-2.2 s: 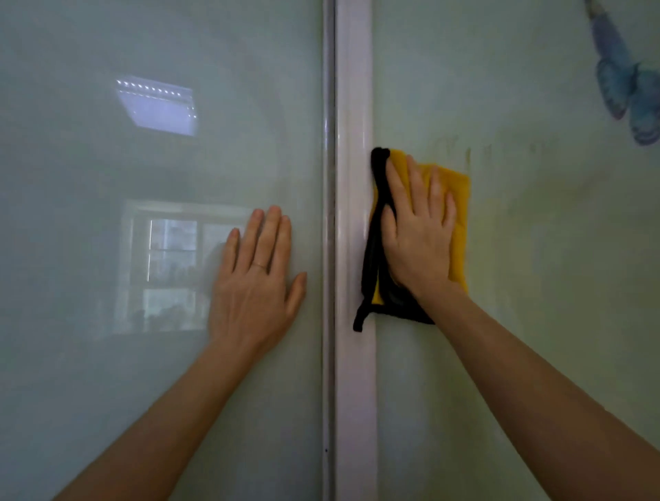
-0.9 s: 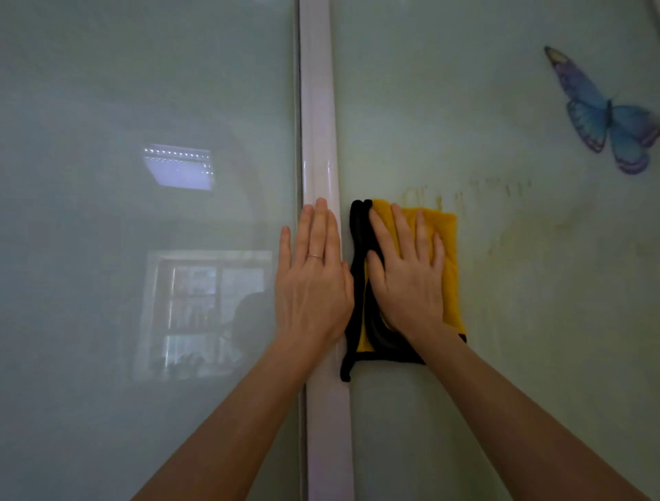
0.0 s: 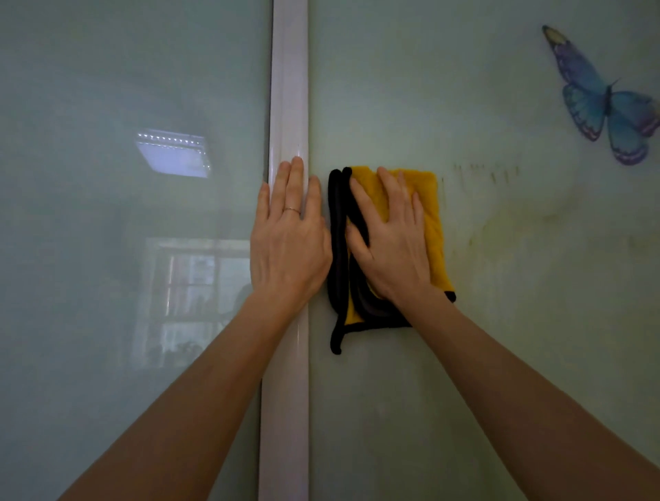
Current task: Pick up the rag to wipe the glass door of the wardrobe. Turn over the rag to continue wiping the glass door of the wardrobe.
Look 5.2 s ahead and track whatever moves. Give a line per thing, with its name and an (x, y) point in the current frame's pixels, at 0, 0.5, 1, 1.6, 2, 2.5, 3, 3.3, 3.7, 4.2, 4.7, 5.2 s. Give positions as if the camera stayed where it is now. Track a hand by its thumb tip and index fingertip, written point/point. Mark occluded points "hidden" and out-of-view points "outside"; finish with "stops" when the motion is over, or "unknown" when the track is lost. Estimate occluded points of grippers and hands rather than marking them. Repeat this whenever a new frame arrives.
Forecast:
yellow and dark grey rag with black trim: (388, 249) (392, 262) (394, 215) (377, 236) (394, 248) (400, 256) (407, 257) (403, 255) (403, 262) (411, 253) (428, 244) (428, 262)
left hand: (317, 211)/(307, 173) (312, 218)/(306, 176) (315, 221)/(306, 179) (343, 223)/(340, 178) (335, 212)/(336, 188) (335, 212)/(335, 188) (334, 213)/(334, 189) (335, 212)/(333, 188) (335, 213)/(333, 189) (331, 213)/(333, 188) (325, 217)/(325, 183) (325, 219)/(326, 185)
right hand: (350, 220)/(358, 180) (379, 229)/(367, 194) (384, 170)/(401, 157) (382, 184)/(396, 160) (426, 205)/(408, 171) (417, 196)/(407, 203) (419, 201)/(425, 210) (437, 236)/(435, 227) (441, 211)/(437, 217) (356, 231)/(378, 193) (386, 214)/(420, 190) (384, 237)/(409, 193)

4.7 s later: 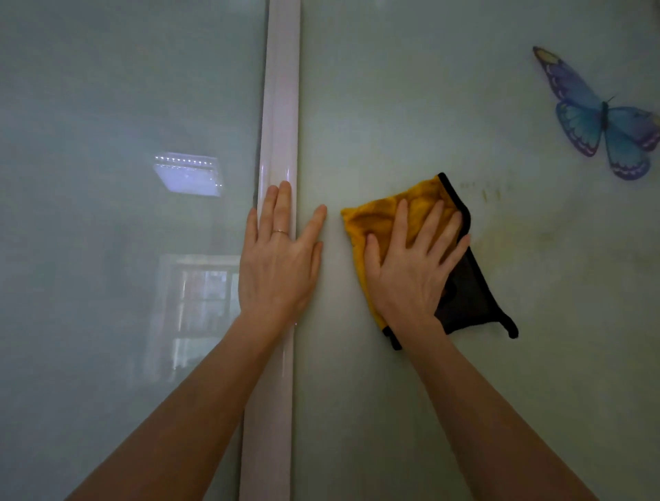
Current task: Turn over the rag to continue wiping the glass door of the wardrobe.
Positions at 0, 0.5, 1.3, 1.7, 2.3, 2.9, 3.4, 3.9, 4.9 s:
yellow and dark grey rag with black trim: (418, 262) (418, 282) (412, 269) (417, 270) (417, 270) (413, 263) (386, 276) (386, 275) (397, 284)
right hand: (375, 234)/(409, 209) (372, 257)/(397, 213) (381, 231)/(399, 197) (391, 229)/(414, 220) (392, 222)/(399, 219) (366, 238)/(372, 200) (347, 236)/(356, 195) (336, 243)/(352, 209) (351, 243)/(362, 203)

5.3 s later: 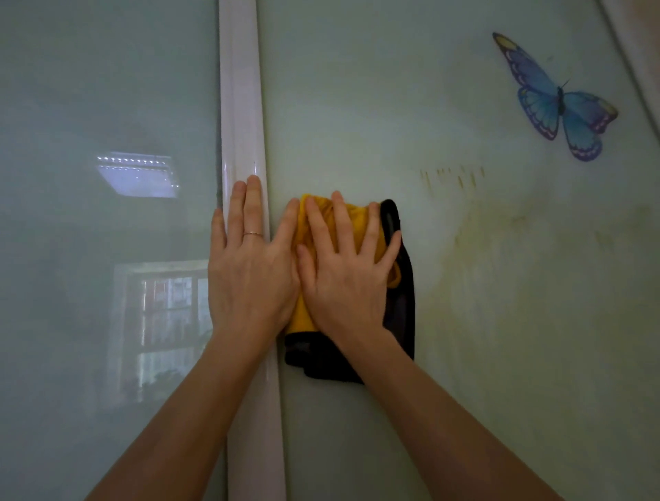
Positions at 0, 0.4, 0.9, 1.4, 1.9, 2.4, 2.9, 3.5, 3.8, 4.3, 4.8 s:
yellow and dark grey rag with black trim: (350, 287) (359, 293) (387, 294) (419, 290) (423, 282) (431, 304) (411, 318) (455, 286) (461, 283) (453, 195) (451, 187)
left hand: (286, 234)/(286, 194) (281, 239)/(286, 199) (276, 246)/(285, 199) (277, 245)/(286, 197) (280, 243)/(286, 197) (282, 245)/(285, 198) (271, 260)/(282, 213) (360, 229)/(348, 189) (365, 182)/(354, 148) stops
right hand: (300, 242)/(313, 202) (325, 241)/(343, 205) (356, 240)/(376, 207) (383, 240)/(399, 207) (381, 245)/(387, 208) (383, 270)/(387, 228) (360, 291)/(356, 248) (410, 255)/(413, 215) (416, 247)/(417, 209) (425, 157)/(427, 129) (420, 158)/(409, 127)

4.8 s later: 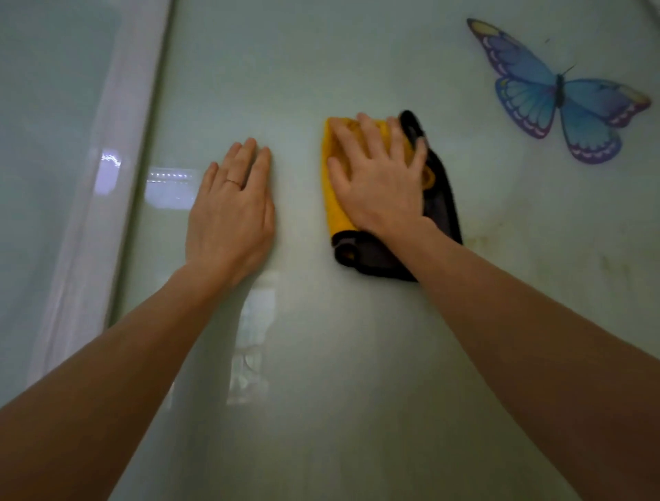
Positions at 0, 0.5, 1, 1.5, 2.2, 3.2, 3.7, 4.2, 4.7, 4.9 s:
yellow and dark grey rag with black trim: (387, 197) (362, 237) (393, 255) (456, 272) (468, 275) (421, 292) (506, 281) (518, 282) (565, 282) (536, 277)
left hand: (259, 191)/(258, 151) (259, 189)/(255, 148) (258, 190)/(255, 147) (259, 190)/(255, 150) (259, 193)/(256, 149) (291, 198)/(269, 158) (422, 211)/(408, 174) (427, 208)/(408, 171) (431, 207)/(411, 167) (429, 206)/(410, 165)
right hand: (334, 163)/(336, 129) (305, 200)/(311, 160) (352, 207)/(371, 174) (402, 226)/(411, 187) (407, 234)/(412, 192) (370, 246)/(379, 205) (466, 227)/(479, 193) (479, 228)/(492, 192) (504, 245)/(504, 203) (493, 226)/(503, 192)

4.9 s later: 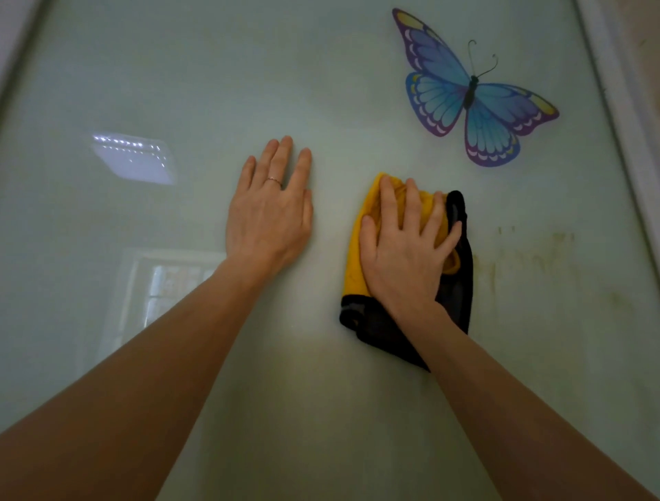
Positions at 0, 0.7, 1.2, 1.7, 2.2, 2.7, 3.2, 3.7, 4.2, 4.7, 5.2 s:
yellow and dark grey rag with black trim: (408, 269) (391, 247) (390, 209) (412, 251) (397, 279) (416, 286) (447, 263) (477, 252) (459, 305) (463, 306) (466, 291)
left hand: (303, 189)/(298, 147) (301, 189)/(298, 146) (302, 188)/(298, 148) (302, 189)/(296, 149) (299, 191)/(295, 148) (333, 200)/(310, 154) (370, 208)/(365, 170) (386, 212)/(383, 173) (407, 208)/(388, 168) (394, 209)/(387, 169) (397, 208)/(386, 169)
right hand: (371, 216)/(390, 183) (339, 207)/(345, 170) (342, 167)/(352, 128) (347, 222)/(362, 176) (353, 236)/(377, 197) (390, 222)/(418, 196) (411, 216)/(431, 185) (444, 205)/(458, 174) (414, 258)/(427, 220) (425, 257)/(440, 221) (423, 243)/(436, 208)

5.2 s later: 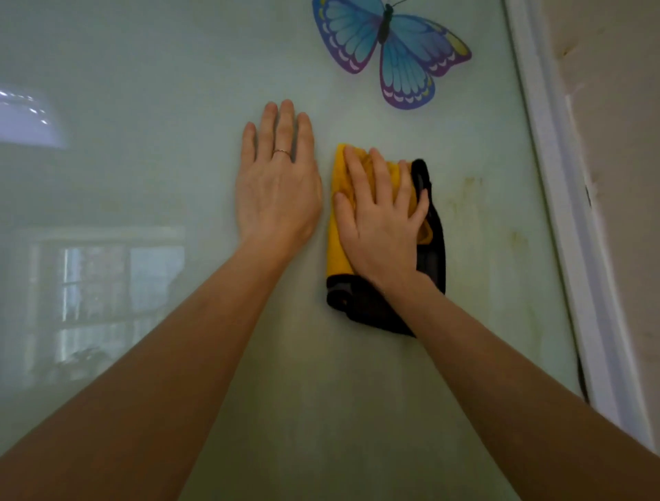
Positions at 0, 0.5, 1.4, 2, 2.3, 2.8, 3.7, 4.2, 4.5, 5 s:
yellow and dark grey rag with black trim: (385, 241) (396, 249) (421, 192) (412, 233) (466, 241) (453, 245) (476, 212) (486, 208) (508, 198) (520, 214)
left hand: (308, 154)/(293, 108) (308, 156)/(290, 113) (354, 173)/(338, 125) (355, 166)/(339, 122) (354, 167)/(341, 122) (352, 168)/(339, 125) (425, 175)/(404, 135) (425, 174)/(405, 133) (429, 178)/(409, 138) (424, 180)/(420, 139)
right hand: (340, 193)/(352, 155) (342, 213)/(348, 167) (379, 158)/(381, 120) (371, 196)/(376, 154) (438, 198)/(450, 168) (407, 214)/(405, 174) (446, 174)/(449, 142) (442, 174)/(456, 135) (471, 161)/(475, 127) (483, 182)/(485, 145)

